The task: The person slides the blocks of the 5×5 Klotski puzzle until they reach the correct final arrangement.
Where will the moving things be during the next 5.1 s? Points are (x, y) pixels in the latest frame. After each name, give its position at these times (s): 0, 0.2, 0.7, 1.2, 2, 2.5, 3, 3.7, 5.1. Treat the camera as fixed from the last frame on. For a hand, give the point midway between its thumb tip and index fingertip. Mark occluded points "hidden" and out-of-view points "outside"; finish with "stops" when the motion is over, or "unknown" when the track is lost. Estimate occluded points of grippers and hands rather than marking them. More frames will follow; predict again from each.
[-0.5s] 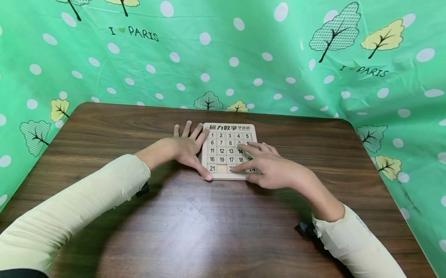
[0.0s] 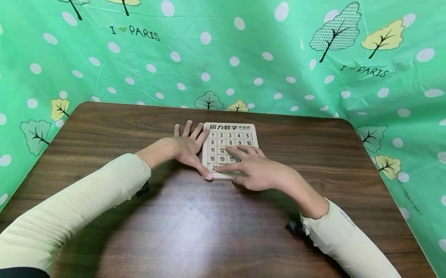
wooden number tile 16: (213, 159) (213, 159) (212, 160) (212, 165) stops
wooden number tile 17: (232, 159) (232, 159) hidden hidden hidden (231, 159) (223, 160) stops
wooden number tile 18: (241, 159) (241, 159) hidden hidden hidden hidden hidden (240, 160) (231, 159)
wooden number tile 19: (222, 159) (222, 159) (222, 159) (222, 159) (218, 159) (212, 159) stops
right hand: (232, 174) (240, 174) (228, 166) (228, 173) (234, 166) (241, 165) (240, 166) (255, 164) (256, 166)

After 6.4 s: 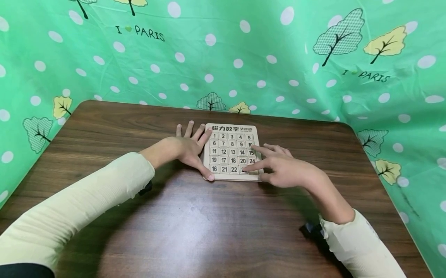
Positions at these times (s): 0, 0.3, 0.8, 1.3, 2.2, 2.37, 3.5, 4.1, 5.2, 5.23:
wooden number tile 17: (224, 161) (224, 161) (224, 161) (224, 161) (224, 161) (224, 161) (224, 161) (224, 161) (219, 169) (218, 169)
wooden number tile 19: (214, 160) (214, 160) (214, 160) (214, 160) (214, 160) (214, 160) (215, 161) (224, 160) stops
wooden number tile 21: (224, 169) (224, 169) (224, 169) (224, 169) (234, 170) stops
wooden number tile 22: (234, 169) (234, 169) (234, 169) (244, 170) hidden hidden hidden hidden hidden hidden
wooden number tile 23: (244, 170) (253, 170) stops
right hand: (259, 174) (268, 174) (253, 174) (260, 174) (250, 175) (249, 175) (230, 168) (238, 169) (232, 177) (231, 178)

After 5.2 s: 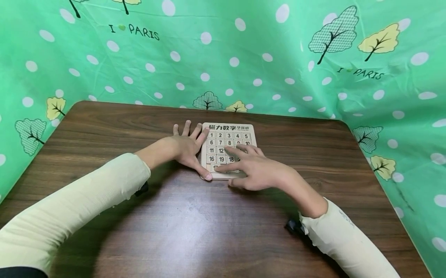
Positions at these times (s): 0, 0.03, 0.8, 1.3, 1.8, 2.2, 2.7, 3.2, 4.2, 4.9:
wooden number tile 18: (231, 159) (231, 159) (231, 159) (222, 160) (221, 159) (221, 159) (221, 159) (221, 167) (221, 159) (221, 159)
wooden number tile 19: (222, 159) (222, 159) (222, 168) (222, 168) (222, 168) (222, 168) (231, 168) stops
right hand: (230, 177) (229, 177) (235, 175) (234, 169) (242, 169) (235, 173) (240, 171) (236, 172) (233, 166) (230, 168)

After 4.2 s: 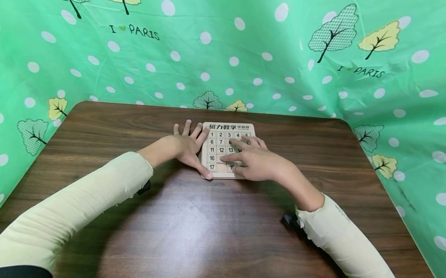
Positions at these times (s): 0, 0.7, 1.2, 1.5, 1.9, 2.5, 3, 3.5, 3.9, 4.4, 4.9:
wooden number tile 16: (212, 158) (212, 159) (212, 167) (212, 167) (212, 167) (212, 167) (212, 167) (212, 167) (212, 167) (212, 167) (213, 163)
wooden number tile 17: (212, 167) (212, 167) (212, 167) (212, 167) (222, 167) (222, 159) (222, 159) (222, 159) (231, 159) stops
wooden number tile 18: (222, 158) (222, 158) (222, 159) (217, 159) (212, 158) (212, 158) (212, 158) (212, 158) (212, 158) (222, 158) (222, 158)
wooden number tile 19: (232, 168) (232, 168) (232, 168) (232, 168) (232, 168) (229, 167) (222, 167) stops
wooden number tile 21: (231, 158) (231, 158) (231, 158) (231, 158) (231, 158) (231, 158) (232, 161) (233, 168) stops
right hand: (233, 166) (230, 168) (232, 169) (233, 165) (235, 171) (245, 173) (244, 168) (237, 166) (242, 164) (237, 165) (228, 168)

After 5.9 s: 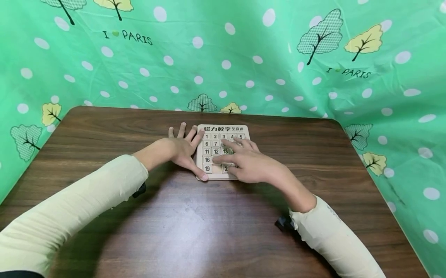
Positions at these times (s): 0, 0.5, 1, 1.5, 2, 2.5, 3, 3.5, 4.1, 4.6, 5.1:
wooden number tile 17: (226, 160) (226, 160) (216, 161) (216, 160) (216, 160) (216, 160) (216, 160) (216, 160) (207, 160) stops
wooden number tile 18: (217, 161) (217, 168) (222, 168) stops
wooden number tile 19: (207, 168) (207, 168) (207, 168) (207, 168) (207, 168) (217, 169) (217, 168) (217, 168) (217, 168) (217, 160) (216, 160)
right hand: (227, 167) (234, 170) (232, 167) (239, 169) (225, 172) (231, 173) (221, 171) (230, 167) (228, 171) (235, 168) (235, 172)

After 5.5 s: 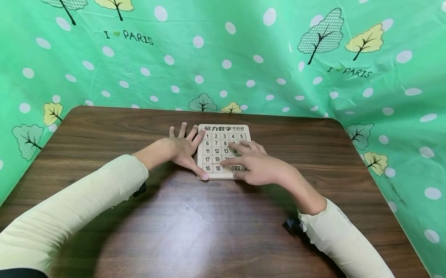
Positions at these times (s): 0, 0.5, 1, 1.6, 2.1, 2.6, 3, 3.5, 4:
wooden number tile 18: (217, 168) (217, 168) (217, 168) (217, 168) (218, 168) (217, 159) (217, 159) (217, 159) (227, 160)
wooden number tile 19: (217, 159) (217, 159) (226, 159) (227, 159) (227, 159) (227, 159) (227, 160) (227, 167) (228, 168)
wooden number tile 21: (227, 160) (227, 168) (227, 168) (227, 168) (227, 168) (227, 167) (217, 168) stops

